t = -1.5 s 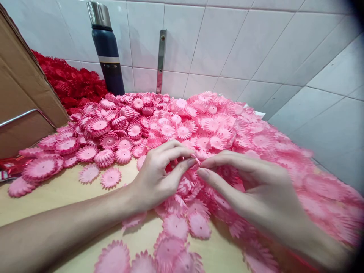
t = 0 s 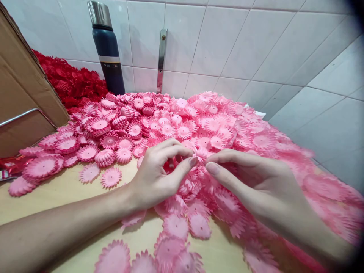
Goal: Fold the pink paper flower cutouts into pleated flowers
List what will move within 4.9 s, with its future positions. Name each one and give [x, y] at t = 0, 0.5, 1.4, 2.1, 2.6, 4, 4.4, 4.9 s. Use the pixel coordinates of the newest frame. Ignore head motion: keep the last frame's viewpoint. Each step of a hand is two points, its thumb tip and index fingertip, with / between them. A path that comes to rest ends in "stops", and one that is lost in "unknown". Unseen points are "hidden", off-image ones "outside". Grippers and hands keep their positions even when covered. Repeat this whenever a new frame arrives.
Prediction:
pink paper flower cutout: [200, 162] [201, 160] [202, 162] [202, 162] [203, 164] [245, 139] [202, 165] [206, 164]
left hand: [195, 159]/[199, 163] [195, 159]/[201, 163] [197, 161]/[202, 165] [197, 163]/[201, 165] [200, 165]/[201, 169] [188, 150]/[191, 151] [201, 172]/[203, 157] [203, 170]/[206, 159]
right hand: [207, 171]/[200, 163] [208, 170]/[202, 161] [208, 169]/[200, 162] [208, 170]/[200, 164] [207, 171]/[203, 173] [254, 138]/[247, 140] [212, 173]/[203, 169] [213, 172]/[202, 173]

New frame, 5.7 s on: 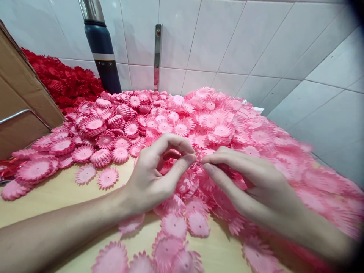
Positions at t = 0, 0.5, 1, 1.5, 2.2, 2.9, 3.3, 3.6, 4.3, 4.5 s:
pink paper flower cutout: [199, 161] [202, 162] [201, 160] [204, 165] [206, 167] [204, 167] stops
left hand: [193, 159]/[196, 155] [200, 167]/[198, 151] [198, 166]/[195, 154] [200, 170]/[196, 154] [202, 172]/[199, 154] [201, 171]/[199, 154] stops
right hand: [210, 170]/[196, 167] [210, 173]/[196, 173] [209, 172]/[203, 174] [209, 170]/[207, 180] [212, 174]/[210, 188] [206, 178]/[193, 175] [206, 177]/[194, 177] [207, 177]/[195, 176] [206, 175]/[200, 179] [207, 175]/[204, 183]

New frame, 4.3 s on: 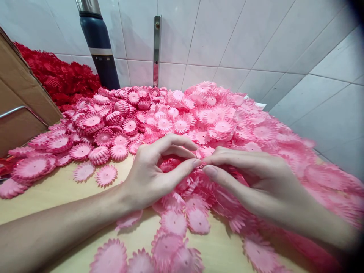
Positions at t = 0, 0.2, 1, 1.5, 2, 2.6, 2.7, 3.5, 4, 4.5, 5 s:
right hand: [206, 172]/[199, 176] [207, 172]/[204, 180] [206, 172]/[204, 182] [204, 170]/[200, 178] [204, 174]/[194, 164] [203, 177]/[193, 167] [202, 177]/[192, 167] [206, 176]/[194, 167] stops

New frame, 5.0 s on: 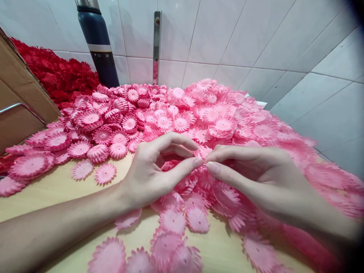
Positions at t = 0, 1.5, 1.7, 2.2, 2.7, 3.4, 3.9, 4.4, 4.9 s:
pink paper flower cutout: [204, 155] [203, 162] [203, 163] [205, 161] [209, 155] [222, 140] [251, 125] [197, 107] [184, 114]
left hand: [202, 165]/[199, 153] [201, 163]/[200, 154] [202, 165]/[200, 154] [203, 165]/[198, 150] [202, 162]/[196, 151] [198, 153]/[188, 150] [178, 143]/[191, 141] [174, 129]/[156, 112] [168, 117]/[163, 119]
right hand: [206, 173]/[195, 166] [207, 173]/[204, 176] [207, 172]/[204, 176] [211, 168]/[210, 174] [216, 159]/[214, 162] [241, 135]/[241, 141] [260, 117]/[259, 120] [207, 102]/[205, 113] [194, 104]/[196, 114]

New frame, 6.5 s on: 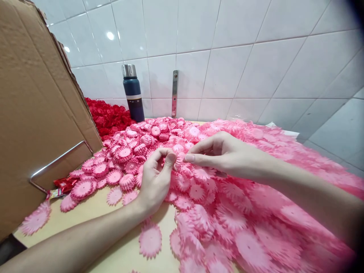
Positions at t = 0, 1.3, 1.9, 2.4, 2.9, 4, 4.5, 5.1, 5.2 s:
pink paper flower cutout: [180, 161] [183, 163] [181, 164] [193, 161] [189, 160] [186, 161] [196, 154] [209, 147] [202, 156]
left hand: [176, 153]/[177, 162] [177, 153]/[179, 167] [178, 157]/[177, 170] [193, 166]/[190, 163] [193, 166]/[191, 167] [187, 160]/[180, 181] [194, 165]/[187, 171] [202, 178]/[190, 162] [201, 176]/[191, 163]
right hand: [186, 164]/[188, 173] [194, 163]/[191, 174] [210, 148]/[217, 162] [199, 152]/[209, 153] [197, 159]/[194, 163] [192, 165]/[189, 166] [200, 146]/[194, 152] [205, 152]/[204, 140] [198, 164]/[201, 152]

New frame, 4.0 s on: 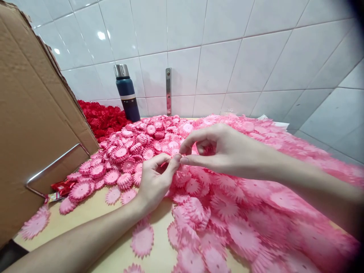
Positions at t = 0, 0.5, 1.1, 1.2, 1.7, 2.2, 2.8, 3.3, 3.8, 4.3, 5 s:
pink paper flower cutout: [179, 157] [189, 150] [201, 142] [193, 151] [188, 153] [189, 148] [188, 142] [185, 149] [180, 156] [183, 155] [183, 154]
left hand: [180, 156]/[175, 176] [187, 160]/[181, 167] [195, 172]/[184, 157] [194, 170]/[184, 158] [188, 164]/[185, 158] [184, 159]/[171, 148] [180, 160]/[181, 152] [183, 157]/[180, 158] [187, 167]/[176, 147] [188, 168]/[182, 152] [183, 164]/[181, 146]
right hand: [184, 160]/[182, 162] [191, 141]/[187, 147] [197, 147]/[196, 135] [190, 159]/[193, 148] [190, 152]/[185, 146] [203, 151]/[191, 152] [199, 148]/[200, 145] [195, 154]/[195, 151] [188, 160]/[184, 155] [186, 156]/[189, 165] [187, 155]/[191, 163]

